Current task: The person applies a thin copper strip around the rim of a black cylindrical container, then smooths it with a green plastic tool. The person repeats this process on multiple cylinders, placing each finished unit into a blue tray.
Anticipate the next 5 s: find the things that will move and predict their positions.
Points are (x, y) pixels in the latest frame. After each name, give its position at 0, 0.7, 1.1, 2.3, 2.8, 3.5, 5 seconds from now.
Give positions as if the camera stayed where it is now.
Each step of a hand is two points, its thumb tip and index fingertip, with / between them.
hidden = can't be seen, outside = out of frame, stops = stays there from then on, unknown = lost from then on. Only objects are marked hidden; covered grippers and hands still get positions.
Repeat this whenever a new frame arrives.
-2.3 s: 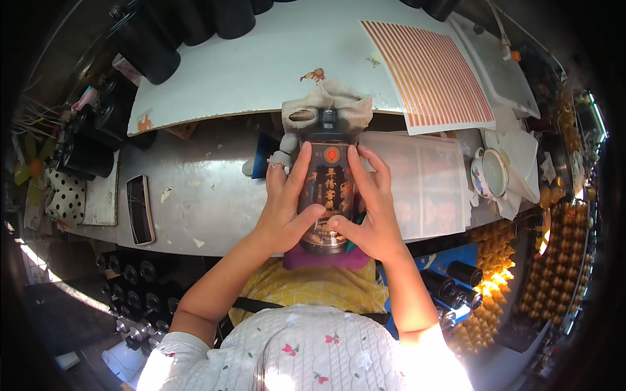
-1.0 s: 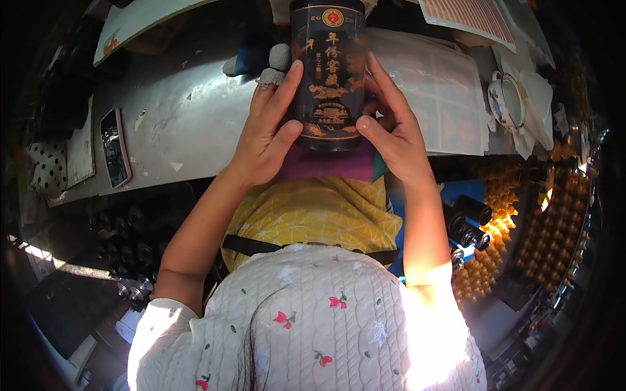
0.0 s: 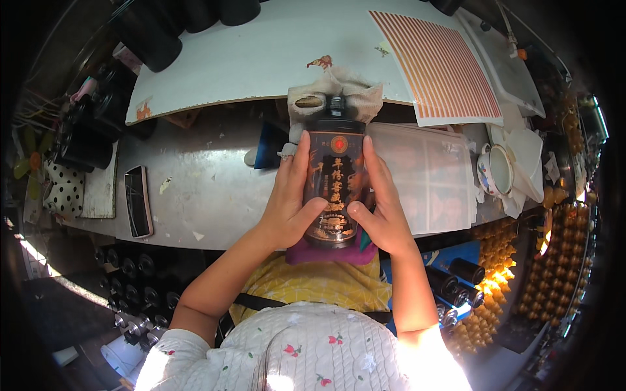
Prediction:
black bottle with gold label: (335, 178) (335, 179) (334, 177) (333, 178) (343, 175) (346, 171) (320, 177)
green plastic scraper: (365, 239) (380, 251) (367, 259) (358, 150) (322, 252) (312, 229) (379, 204)
left hand: (328, 202)/(301, 135) (315, 240)/(287, 155) (308, 222)/(306, 173) (339, 239)/(300, 163) (341, 232)/(309, 165) (345, 240)/(316, 168) (326, 253)/(280, 162)
right hand: (345, 208)/(365, 141) (363, 211)/(401, 151) (351, 224)/(370, 171) (353, 176)/(346, 159) (337, 253)/(325, 244) (331, 241)/(312, 230) (386, 193)/(392, 194)

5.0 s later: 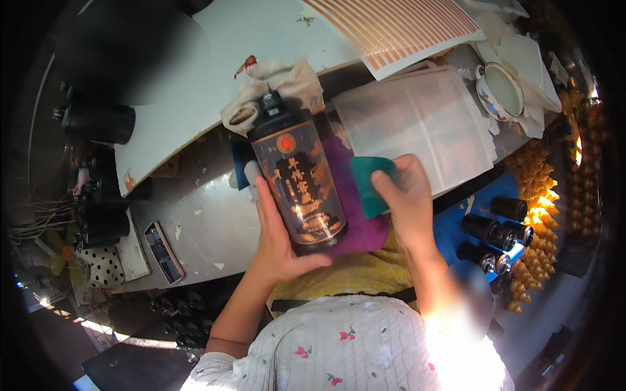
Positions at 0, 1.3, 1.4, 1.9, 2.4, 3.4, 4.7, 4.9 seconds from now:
black bottle with gold label: (297, 178) (293, 172) (297, 172) (331, 171) (339, 170) (338, 155) (307, 174) (322, 182)
green plastic scraper: (372, 183) (340, 166) (329, 237) (359, 230) (355, 222) hidden (440, 184) (514, 192)
thin copper strip: hidden hidden hidden hidden hidden hidden (357, 72) (309, 104)
left hand: (334, 250)/(255, 179) (332, 242)/(251, 164) (334, 239)/(253, 162) (323, 225)/(288, 158) (307, 206)/(263, 141) (340, 231)/(280, 182) (312, 225)/(221, 132) (352, 192)/(340, 107)
right hand: (374, 170)/(383, 167) (341, 203)/(349, 187) (343, 242)/(350, 238) (348, 196)/(345, 170) (346, 183)/(352, 128) (315, 231)/(305, 228) (415, 81)/(423, 79) outside

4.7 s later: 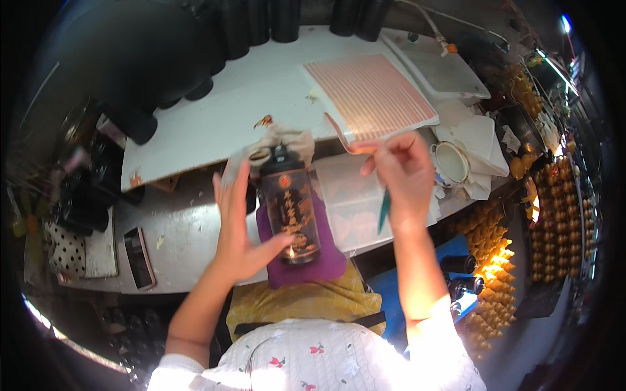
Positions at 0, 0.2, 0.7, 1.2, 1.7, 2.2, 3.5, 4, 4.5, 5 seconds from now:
green plastic scraper: (384, 210) (406, 184) (391, 196) (400, 194) (404, 195) (409, 191) (374, 201) (379, 204) (384, 200) (368, 201)
thin copper strip: (344, 143) (330, 150) (307, 170) (315, 177) (344, 181) (354, 176) (315, 179) (313, 179) (323, 182) (326, 177)
left hand: (297, 237)/(250, 160) (332, 207)/(333, 159) (255, 185)/(253, 192) (266, 182)/(260, 186) (256, 188)/(250, 185) (330, 225)/(310, 179) (303, 232)/(252, 182) (313, 227)/(257, 177) (313, 231)/(264, 179) (318, 228)/(303, 177)
right hand: (375, 151)/(380, 151) (370, 107)/(376, 112) (386, 151)/(383, 155) (402, 154)/(400, 161) (408, 156)/(402, 159) (409, 151)/(410, 156) (377, 161)/(377, 167) (387, 165)/(390, 169) (390, 160)/(388, 166) (369, 161)/(364, 165)

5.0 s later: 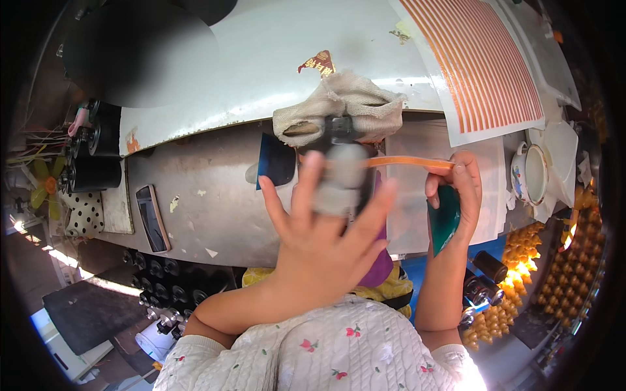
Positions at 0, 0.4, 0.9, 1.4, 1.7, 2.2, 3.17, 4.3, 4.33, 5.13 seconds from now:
black bottle with gold label: (344, 205) (334, 208) (331, 204) (326, 210) (333, 209) (327, 206) (329, 203) (324, 205) (325, 205) (332, 204)
green plastic scraper: (444, 217) (434, 228) (428, 219) (397, 226) (395, 227) (386, 229) hidden hidden hidden (386, 222)
thin copper strip: (396, 161) (363, 170) (375, 166) (337, 169) (342, 169) (334, 165) (332, 168) (340, 170) (340, 170) (351, 167)
left hand: (370, 239)/(368, 175) (349, 245)/(289, 154) (347, 238)/(348, 177) (338, 241)/(280, 159) (343, 242)/(301, 169) (354, 240)/(281, 158) (337, 244)/(279, 163) (329, 241)/(292, 161) (328, 241)/(293, 161) (338, 234)/(346, 168)
right hand: (462, 160)/(453, 161) (446, 173)/(447, 177) (436, 159)/(433, 164) (390, 162)/(412, 160) (391, 163)/(414, 161) (381, 157)/(400, 152) (353, 212)/(368, 161) (343, 218)/(343, 169) (343, 218)/(343, 169) (357, 206)/(398, 139)

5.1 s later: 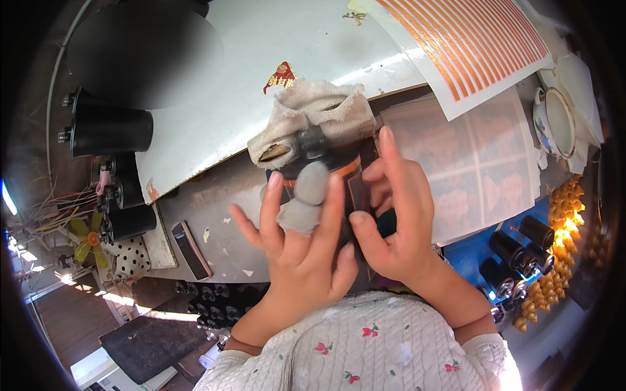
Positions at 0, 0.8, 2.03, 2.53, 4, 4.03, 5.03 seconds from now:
black bottle with gold label: (331, 213) (331, 209) (325, 214) (330, 212) (347, 201) (348, 203) (344, 219)
green plastic scraper: (386, 222) (376, 168) (383, 168) (398, 162) (504, 259) (502, 267) (464, 304)
thin copper strip: (342, 171) (311, 170) (310, 166) (319, 164) (327, 142) (328, 143) (315, 147)
thin copper strip: hidden hidden hidden hidden (472, 113) (474, 124) (378, 283)
left hand: (346, 241)/(332, 175) (367, 278)/(349, 236) (348, 263)/(310, 224) (366, 263)/(273, 186) (362, 258)/(308, 215) (365, 259)/(305, 212) (316, 300)/(315, 302)
right hand: (356, 210)/(378, 130) (371, 167)/(385, 135) (379, 161)/(394, 132) (394, 158)/(408, 132) (536, 184)/(526, 175) (539, 190)/(529, 182) (464, 263)/(465, 260)

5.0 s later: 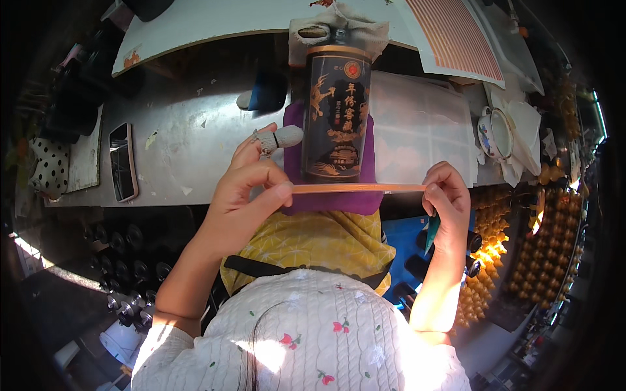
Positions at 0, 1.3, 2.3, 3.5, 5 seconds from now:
green plastic scraper: (431, 232) hidden hidden (391, 214) hidden
thin copper strip: (357, 188) (339, 186) (346, 185) (351, 183) (343, 185)
left hand: (291, 195)/(286, 202) (309, 186)/(298, 189) (342, 242)/(354, 214) (338, 239)/(322, 189) (317, 176)/(306, 144)
right hand: (429, 188)/(430, 185) (362, 181)/(371, 181) (374, 181)/(379, 180) (391, 175)/(387, 177) (355, 185)/(375, 174)

